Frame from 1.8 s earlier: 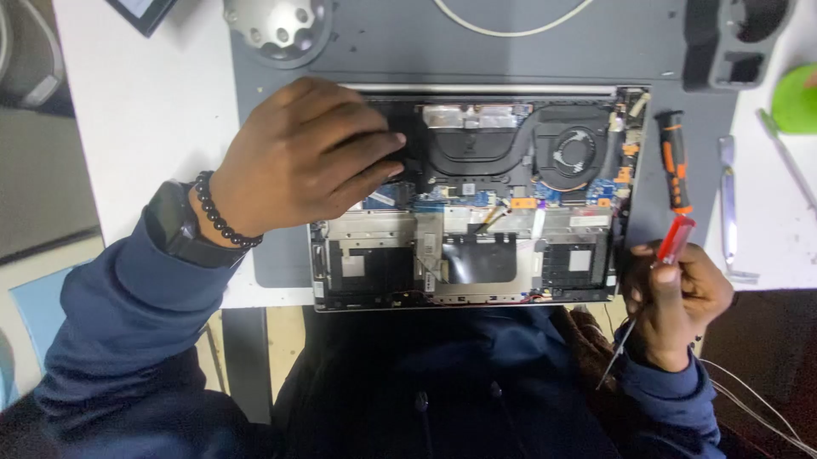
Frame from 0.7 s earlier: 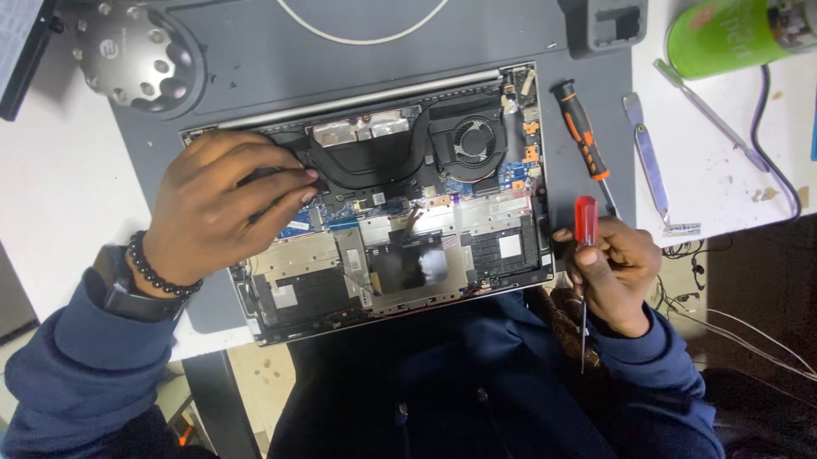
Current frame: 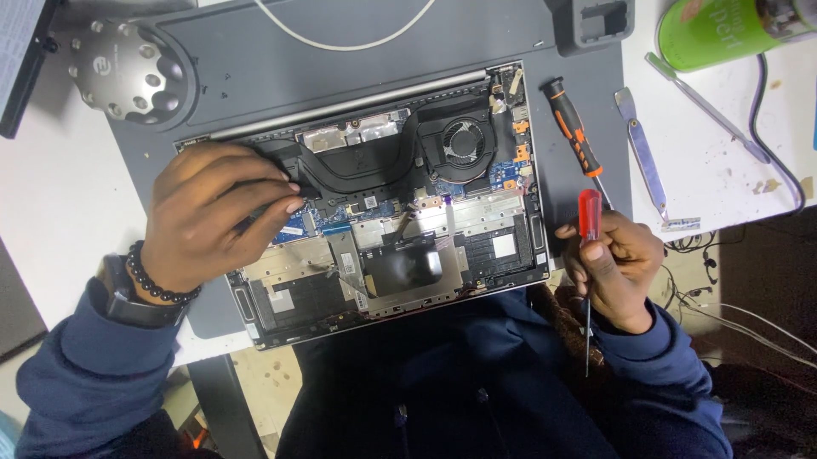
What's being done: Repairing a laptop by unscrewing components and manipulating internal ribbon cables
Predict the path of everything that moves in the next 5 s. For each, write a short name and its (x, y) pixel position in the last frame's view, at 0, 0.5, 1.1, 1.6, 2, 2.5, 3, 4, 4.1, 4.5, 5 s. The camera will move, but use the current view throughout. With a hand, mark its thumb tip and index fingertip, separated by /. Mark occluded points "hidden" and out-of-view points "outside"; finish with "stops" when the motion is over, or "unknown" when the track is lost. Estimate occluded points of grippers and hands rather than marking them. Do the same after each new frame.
red-handled long screwdriver: (590, 245) (598, 230) (587, 229) (571, 233) (565, 227) (565, 215) (569, 215) (572, 220) (574, 218) (578, 204) (575, 200)
left hand: (304, 197)/(291, 194) (498, 268)/(510, 221) (516, 233)/(530, 189) (520, 230)/(539, 183) (512, 232)/(527, 178) (508, 226)/(525, 171) (512, 229)/(532, 185) (518, 240)/(537, 189) (512, 238)/(532, 183) (507, 225)/(524, 172) (508, 231)/(522, 179)
right hand: (590, 245)/(563, 234) (566, 215)/(550, 201) (553, 211)/(535, 185) (547, 213)/(537, 194) (548, 212)/(541, 195) (546, 200)/(537, 177) (549, 206)/(537, 183) (550, 204)/(542, 189) (553, 200)/(538, 183) (552, 185)/(537, 179) (549, 181)/(538, 180)

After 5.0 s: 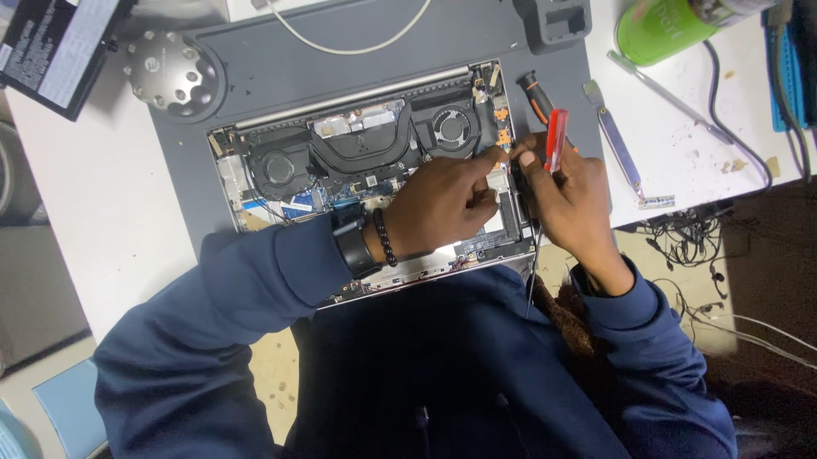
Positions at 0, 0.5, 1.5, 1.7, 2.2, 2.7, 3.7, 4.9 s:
red-handled long screwdriver: (551, 171) (557, 180) (556, 183) (587, 173) (501, 194) (304, 169) (288, 162) (306, 172)
left hand: (493, 199)/(505, 155) (496, 202)/(510, 160) (491, 204)/(506, 161) (500, 197)/(513, 155) (505, 148)/(522, 88) (304, 89)/(334, 104) (276, 68)/(319, 93) (292, 74)/(328, 89)
right hand: (527, 154)/(518, 156) (534, 163)/(516, 159) (531, 164)/(516, 167) (553, 162)/(539, 156) (492, 228)/(495, 245) (492, 181)/(503, 175) (506, 156)/(508, 155) (507, 154)/(513, 150)

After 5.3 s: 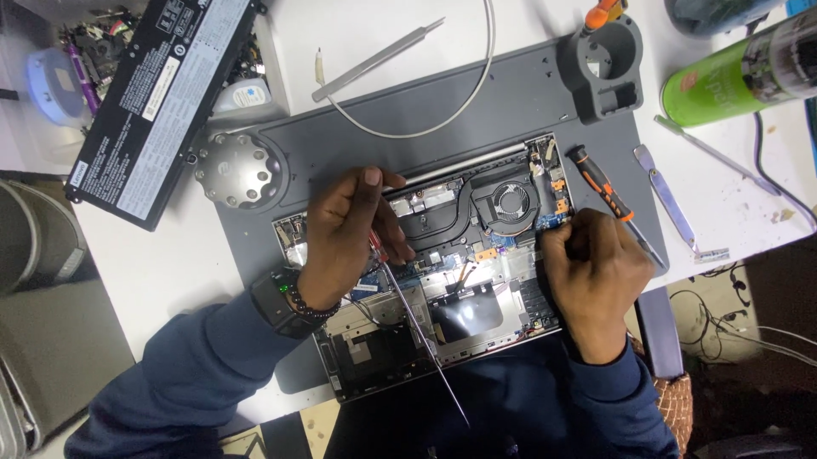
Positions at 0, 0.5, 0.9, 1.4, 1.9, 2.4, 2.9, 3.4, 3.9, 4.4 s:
red-handled long screwdriver: (387, 268) (387, 265) (386, 265) (388, 265) (386, 265) (388, 268) (389, 268) (388, 268) (386, 266) (438, 375)
left hand: (370, 179)/(404, 188) (369, 177)/(403, 180) (374, 177)/(403, 185) (375, 178)/(405, 186) (369, 180)/(405, 186) (370, 177)/(401, 180) (374, 174)/(404, 186) (380, 182)/(410, 189) (381, 183)/(410, 186) (404, 273)/(444, 263)
right hand: (569, 225)/(575, 227) (568, 224)/(577, 225) (574, 222)/(576, 221) (571, 225)/(577, 224) (568, 228)/(577, 225) (621, 236)/(608, 230) (562, 235)/(578, 218) (582, 237)/(588, 229) (588, 222)/(590, 223) outside/(466, 419)

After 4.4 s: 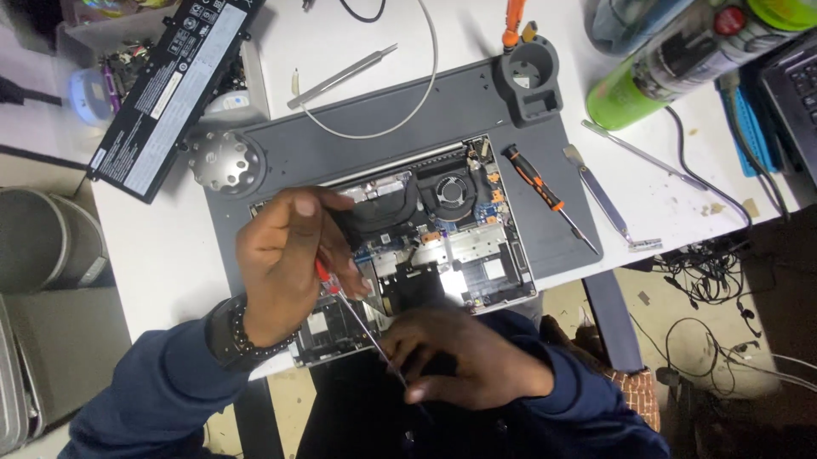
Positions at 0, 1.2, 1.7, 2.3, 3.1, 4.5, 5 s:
red-handled long screwdriver: (340, 293) (626, 139) (592, 153) (593, 147) stops
left hand: (306, 201)/(353, 209) (432, 261)/(420, 229) (453, 237)/(458, 226) (457, 228)/(453, 236) (459, 232)/(456, 215) (497, 180)/(486, 196) (448, 194)/(433, 186)
right hand: (406, 400)/(381, 354) (585, 206)/(560, 229) (539, 218)/(524, 240) (550, 214)/(527, 239) (547, 211)/(524, 234) stops

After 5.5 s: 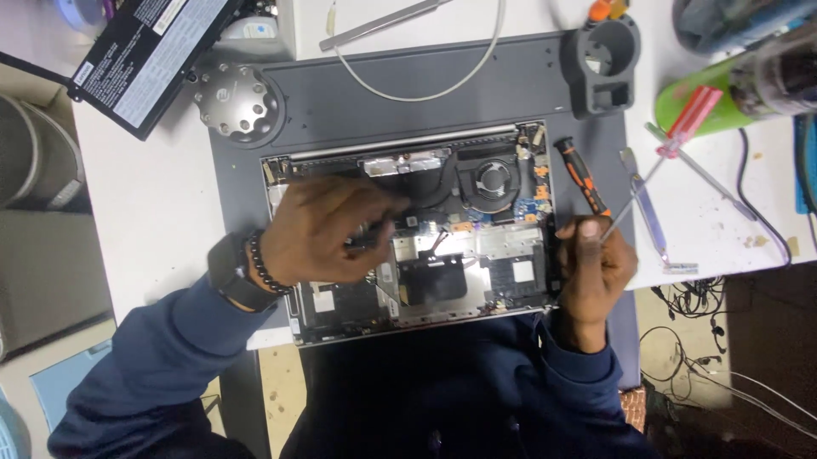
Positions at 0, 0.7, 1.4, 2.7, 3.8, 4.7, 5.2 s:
red-handled long screwdriver: (664, 156) (660, 226) (657, 258) (621, 244) (611, 247) (645, 241) (689, 236)
left hand: (393, 227)/(401, 214) (381, 218)/(396, 195) (335, 174)/(329, 164) (298, 244)/(331, 226) (284, 187)/(292, 197) (285, 233)/(288, 245) (290, 230)/(286, 252)
right hand: (593, 227)/(559, 239) (613, 250)/(597, 262) (663, 263)/(638, 256) (646, 231)/(631, 222) (636, 231)/(622, 230) (626, 235)/(610, 230) (630, 243)/(607, 238)

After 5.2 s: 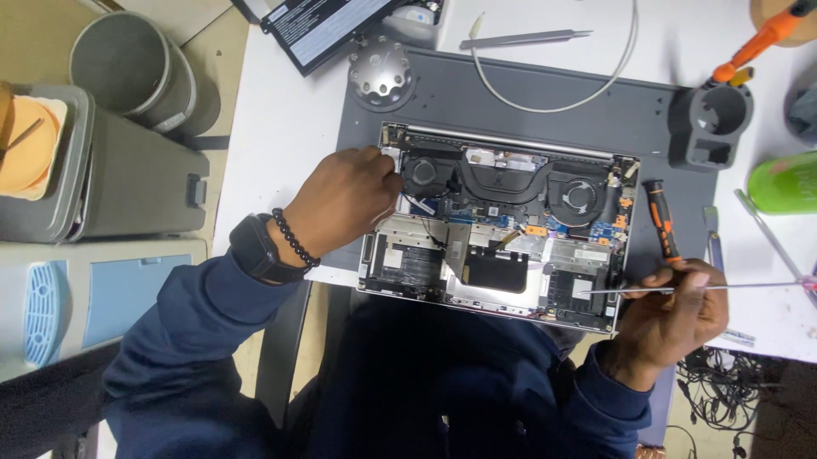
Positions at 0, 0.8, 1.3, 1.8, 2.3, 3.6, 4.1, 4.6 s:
red-handled long screwdriver: (766, 284) (799, 286) (795, 286) (790, 287) (798, 285) (769, 284) stops
left hand: (388, 182)/(378, 199) (380, 185)/(379, 198) (382, 189)/(376, 212) (384, 185)/(393, 186) (378, 188)/(401, 177) (385, 194)/(390, 185) (390, 200)/(381, 190) (391, 203)/(400, 200)

